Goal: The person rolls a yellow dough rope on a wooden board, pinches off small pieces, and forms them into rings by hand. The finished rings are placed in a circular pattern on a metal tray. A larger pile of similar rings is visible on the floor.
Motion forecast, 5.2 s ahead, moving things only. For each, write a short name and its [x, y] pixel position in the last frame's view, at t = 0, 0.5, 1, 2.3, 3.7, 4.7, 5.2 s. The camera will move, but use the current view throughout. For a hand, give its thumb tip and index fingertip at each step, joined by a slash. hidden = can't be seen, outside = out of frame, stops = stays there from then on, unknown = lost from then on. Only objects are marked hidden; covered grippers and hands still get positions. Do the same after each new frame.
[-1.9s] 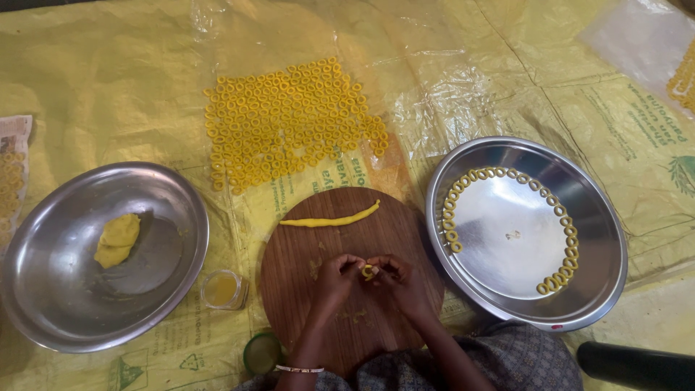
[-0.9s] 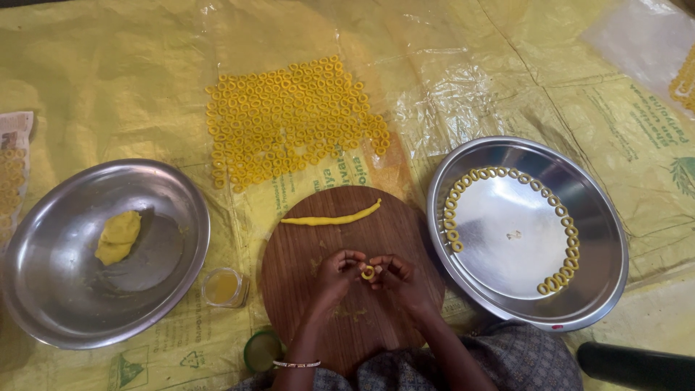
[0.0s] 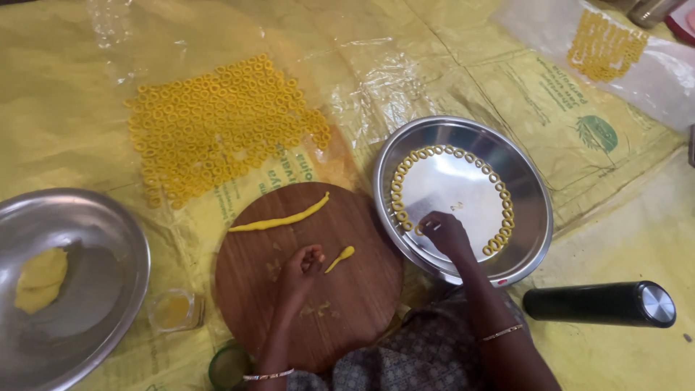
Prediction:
small yellow dough ring: [420, 229] [425, 225] [421, 227] [367, 199] stops
short thin yellow dough rope: [340, 258] [340, 258] [340, 258] [340, 258] [304, 245] [313, 256] [324, 261]
left hand: [323, 257]/[320, 248] [323, 258]/[322, 252] [323, 255]/[321, 250] [316, 252]/[315, 246] [291, 246]/[293, 242] [295, 243]/[296, 238] [296, 245]/[295, 236]
right hand: [422, 227]/[422, 224] [424, 236]/[422, 232] [426, 233]/[423, 230] [409, 262]/[419, 252] [303, 280]/[299, 247] [310, 275]/[309, 242] [329, 294]/[330, 262]

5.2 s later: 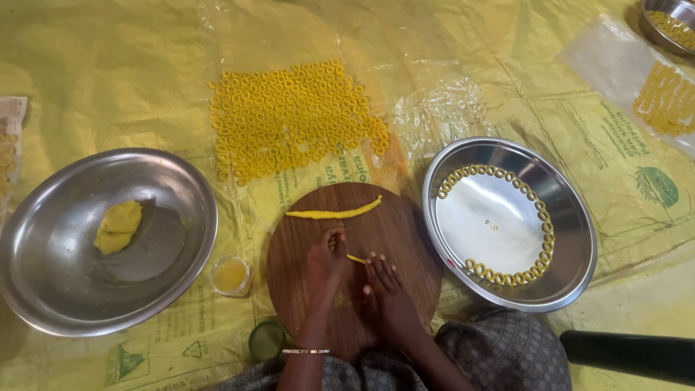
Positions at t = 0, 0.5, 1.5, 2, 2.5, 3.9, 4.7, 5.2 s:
short thin yellow dough rope: [361, 261] [358, 259] [365, 262] [368, 263] [371, 265] [377, 260] [343, 268] [340, 264]
left hand: [342, 239]/[341, 231] [341, 236]/[341, 232] [342, 239]/[342, 234] [344, 240]/[343, 237] [344, 241]/[344, 238] [351, 271]/[361, 257] [320, 279]/[324, 261] [318, 283]/[326, 259]
right hand: [366, 291]/[371, 261] [354, 286]/[366, 253] [362, 291]/[375, 258] [368, 290]/[380, 259] [371, 295]/[384, 261] [394, 270]/[394, 258] [351, 291]/[357, 259] [349, 285]/[358, 254]

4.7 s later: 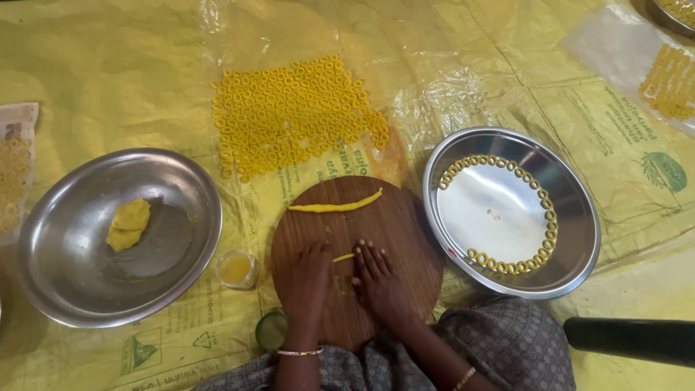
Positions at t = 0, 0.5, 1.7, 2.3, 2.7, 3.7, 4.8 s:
short thin yellow dough rope: [345, 256] [343, 253] [356, 249] [363, 260] [363, 256] [369, 258] [366, 239]
right hand: [353, 279]/[359, 247] [352, 273]/[360, 242] [372, 261]/[380, 231] [383, 283]/[392, 252] [384, 272]/[393, 241] [402, 263]/[397, 244] [330, 268]/[330, 235]

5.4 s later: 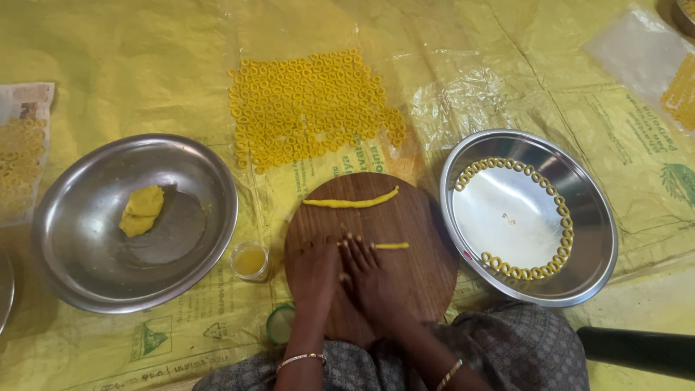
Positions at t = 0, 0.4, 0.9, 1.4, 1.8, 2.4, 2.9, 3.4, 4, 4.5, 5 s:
left hand: [327, 256]/[328, 242] [330, 257]/[329, 247] [332, 263]/[331, 247] [339, 262]/[343, 233] [343, 264]/[342, 228] [339, 258]/[341, 226] [340, 257]/[340, 225] [336, 259]/[340, 227] [340, 258]/[335, 229] [351, 259]/[354, 233] [348, 253]/[355, 239]
right hand: [342, 275]/[346, 242] [342, 279]/[349, 248] [343, 286]/[354, 254] [347, 287]/[359, 255] [352, 275]/[360, 245] [355, 260]/[367, 231] [359, 261]/[371, 231] [367, 258]/[377, 229] [373, 266]/[384, 237] [383, 260]/[389, 233] [413, 254]/[412, 242]

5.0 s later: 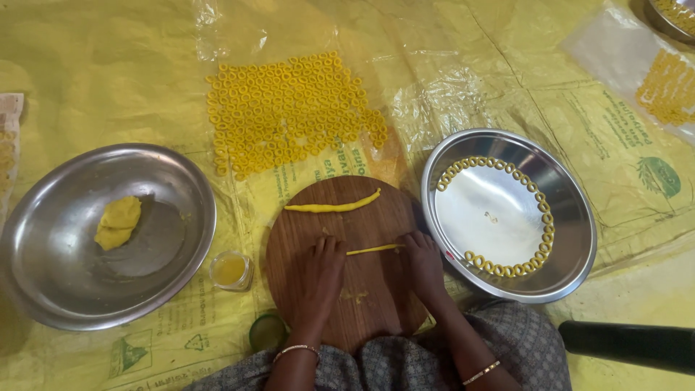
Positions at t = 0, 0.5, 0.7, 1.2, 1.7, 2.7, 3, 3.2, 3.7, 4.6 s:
short thin yellow dough rope: [372, 249] [350, 255] [344, 256] [345, 263] [348, 265] [356, 259] [359, 262] [360, 254] [359, 253] [363, 261]
left hand: [334, 256]/[341, 242] [311, 261]/[315, 248] [313, 259]/[317, 246] [307, 257]/[308, 239] [311, 264]/[315, 238] [313, 267]/[317, 244] [312, 265]/[315, 244] [314, 268]/[316, 244] [313, 268]/[316, 247] [321, 266]/[320, 255]
right hand: [400, 254]/[398, 242] [374, 271]/[376, 247] [353, 283]/[355, 251] [344, 292]/[350, 258] [352, 293]/[358, 261] [363, 284]/[371, 254] [365, 286]/[375, 255] [367, 274]/[375, 245] [372, 269]/[381, 240] [392, 275]/[393, 253]

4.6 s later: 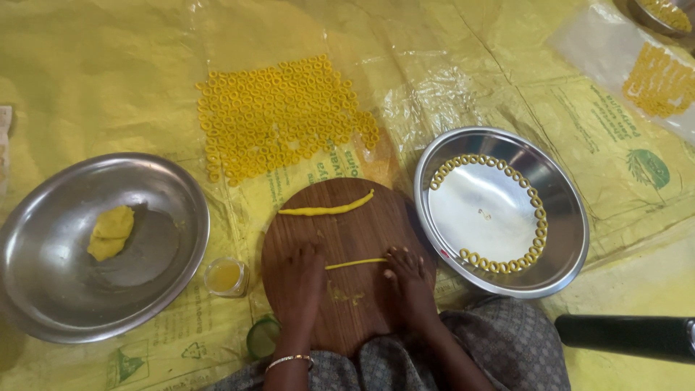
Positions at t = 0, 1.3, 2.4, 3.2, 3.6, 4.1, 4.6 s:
short thin yellow dough rope: [357, 262] [328, 263] [341, 255] [348, 259] [352, 265] [357, 261] [360, 258]
left hand: [316, 269]/[315, 258] [290, 271]/[290, 253] [300, 267]/[299, 250] [302, 274]/[306, 249] [306, 271]/[306, 248] stops
right hand: [388, 275]/[387, 253] [347, 283]/[356, 250] [364, 270]/[373, 240] [374, 278]/[382, 248] [382, 287]/[391, 256] [387, 278]/[398, 249] [391, 273]/[403, 246]

